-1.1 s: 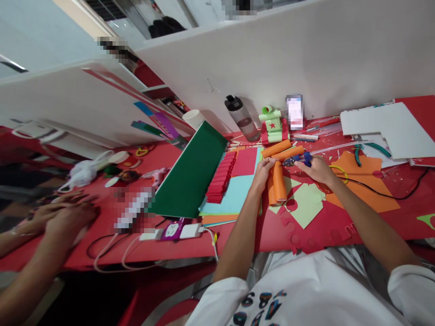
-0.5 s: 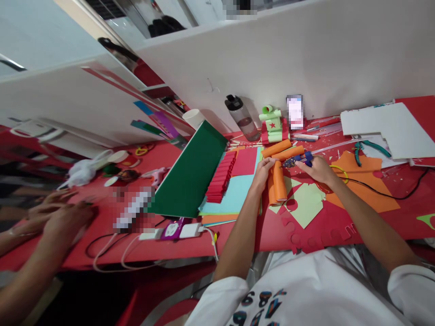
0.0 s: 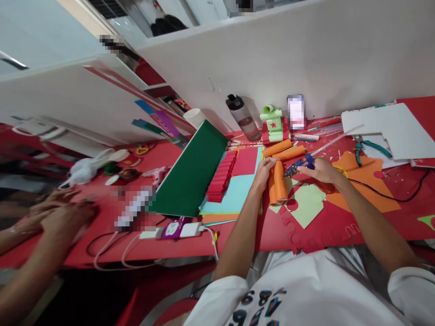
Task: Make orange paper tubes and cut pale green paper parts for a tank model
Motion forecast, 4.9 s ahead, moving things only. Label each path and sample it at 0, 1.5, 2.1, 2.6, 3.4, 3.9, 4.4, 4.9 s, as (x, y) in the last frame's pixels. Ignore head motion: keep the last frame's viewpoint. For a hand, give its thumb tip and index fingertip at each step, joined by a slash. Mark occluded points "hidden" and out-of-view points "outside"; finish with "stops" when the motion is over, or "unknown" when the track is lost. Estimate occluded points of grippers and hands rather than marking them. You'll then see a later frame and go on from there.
blue hot glue gun: (300, 166) (300, 168) (299, 176) (299, 175) (300, 166) (302, 158) (302, 157) (301, 163)
right hand: (297, 167)/(307, 173) (296, 172)/(307, 177) (297, 181)/(310, 182) (297, 180)/(310, 181) (297, 169)/(308, 175) (298, 161)/(300, 166) (298, 159)/(300, 164) (299, 167)/(312, 172)

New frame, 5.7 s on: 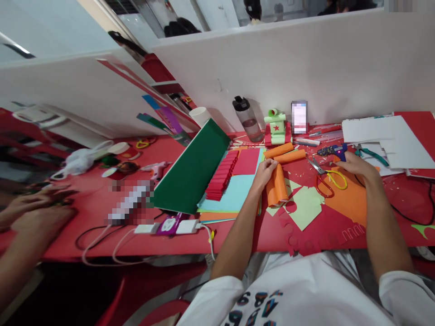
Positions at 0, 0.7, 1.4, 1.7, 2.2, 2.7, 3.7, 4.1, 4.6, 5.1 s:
orange paper tube: (290, 157) (290, 157) (285, 158) (296, 148) (300, 169) (298, 175) (294, 178) stops
left hand: (279, 161)/(275, 168) (278, 161)/(276, 167) (279, 161)/(274, 168) (279, 162)/(276, 167) (279, 162)/(276, 167) (280, 162)/(277, 168) (281, 163)/(278, 169) (282, 164)/(278, 169) (283, 164)/(278, 169) (273, 164)/(265, 163)
right hand: (332, 163)/(335, 162) (338, 168)/(343, 166) (290, 156)/(284, 157) (302, 151)/(292, 147) (307, 173)/(297, 174) (307, 178)/(294, 181) (296, 178)/(290, 168) stops

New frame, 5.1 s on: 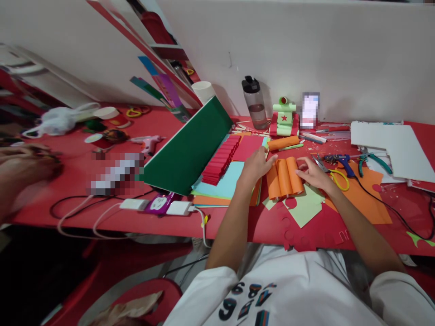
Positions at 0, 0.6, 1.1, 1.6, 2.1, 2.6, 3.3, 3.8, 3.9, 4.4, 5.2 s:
joined pair of orange paper tubes: (279, 179) (279, 175) (281, 170) (282, 164) (282, 161) (286, 162) (283, 162) (282, 162) (285, 161) (287, 170) (287, 170)
orange paper tube: (294, 176) (295, 174) (296, 169) (296, 163) (294, 163) (295, 164) (293, 164) (291, 164) (293, 164) (302, 170) (302, 170)
orange paper tube: (283, 142) (283, 142) (283, 142) (283, 142) (283, 142) (283, 142) (283, 142) (283, 142) (283, 142) (289, 142) (318, 155)
left hand: (276, 156)/(268, 154) (279, 164)/(268, 163) (278, 162)/(276, 158) (279, 157)/(275, 148) (289, 163)/(289, 153) (286, 163)/(285, 153) (283, 162)/(280, 150) (283, 163)/(281, 153) (282, 162)/(280, 152) (287, 145)/(286, 138) (319, 159)/(316, 158)
right hand: (296, 171)/(295, 161) (295, 171)/(296, 160) (296, 168)/(298, 156) (296, 168)/(296, 156) (294, 171)/(291, 158) (296, 169)/(291, 160) (291, 167)/(289, 153) (289, 168)/(286, 156) (291, 168)/(287, 155) (313, 162)/(307, 159) (316, 156)/(318, 147)

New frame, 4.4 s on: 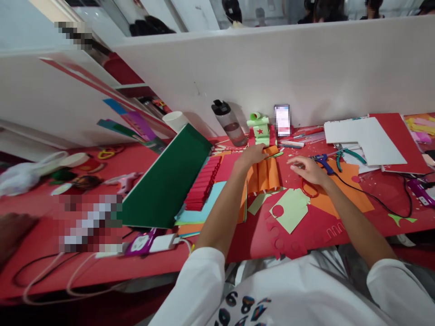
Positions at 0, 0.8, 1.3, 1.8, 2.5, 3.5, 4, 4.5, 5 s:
orange paper tube: (269, 151) (293, 160) (295, 159) (293, 160) (293, 155) (295, 156) (297, 163) (288, 166) (289, 166)
left hand: (267, 155)/(266, 148) (293, 164)/(293, 163) (295, 167)/(294, 160) (296, 167)/(288, 159) (293, 166)/(286, 160) (296, 171)/(292, 168) (291, 170)/(289, 167) (277, 160)/(288, 157) (275, 160)/(289, 154)
right hand: (291, 167)/(286, 165) (291, 161)/(292, 153) (296, 156)/(297, 155) (294, 159)/(295, 156) (296, 158)/(299, 146) (292, 162)/(294, 152) (288, 169)/(294, 159) (285, 182)/(284, 161) (287, 175)/(285, 162)

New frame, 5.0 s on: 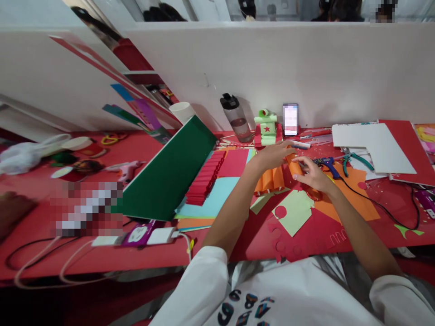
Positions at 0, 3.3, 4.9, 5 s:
blue hot glue gun: (327, 163) (303, 155) (307, 151) (308, 150)
orange paper tube: (295, 168) (265, 151) (251, 151) (254, 147)
left hand: (281, 159)/(295, 154) (271, 160)/(265, 149) (257, 152)/(255, 140) (260, 150)/(258, 138)
right hand: (293, 176)/(292, 162) (297, 162)/(300, 168) (294, 161)/(297, 164) (294, 162)/(299, 164)

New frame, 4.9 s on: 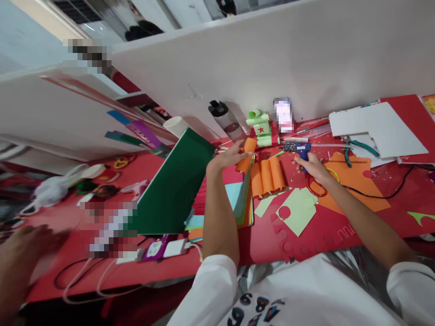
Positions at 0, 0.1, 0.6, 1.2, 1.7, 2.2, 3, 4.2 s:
blue hot glue gun: (298, 148) (299, 146) (306, 141) (304, 142) (302, 145) (301, 146) (293, 153) (292, 153)
orange paper tube: (247, 154) (250, 149) (278, 152) (274, 147) stops
left hand: (253, 154)/(250, 142) (256, 152)/(252, 138) (273, 149)/(274, 150) (275, 156)/(275, 159) (277, 159)/(275, 161) (279, 160)/(274, 161) (269, 156)/(266, 157) (269, 156)/(266, 157)
right hand: (292, 158)/(296, 160) (292, 159)/(298, 160) (300, 155)/(306, 156) (299, 155)/(306, 158) (298, 150)/(305, 160) (297, 151)/(304, 160) (293, 155)/(296, 167) (291, 155)/(301, 169)

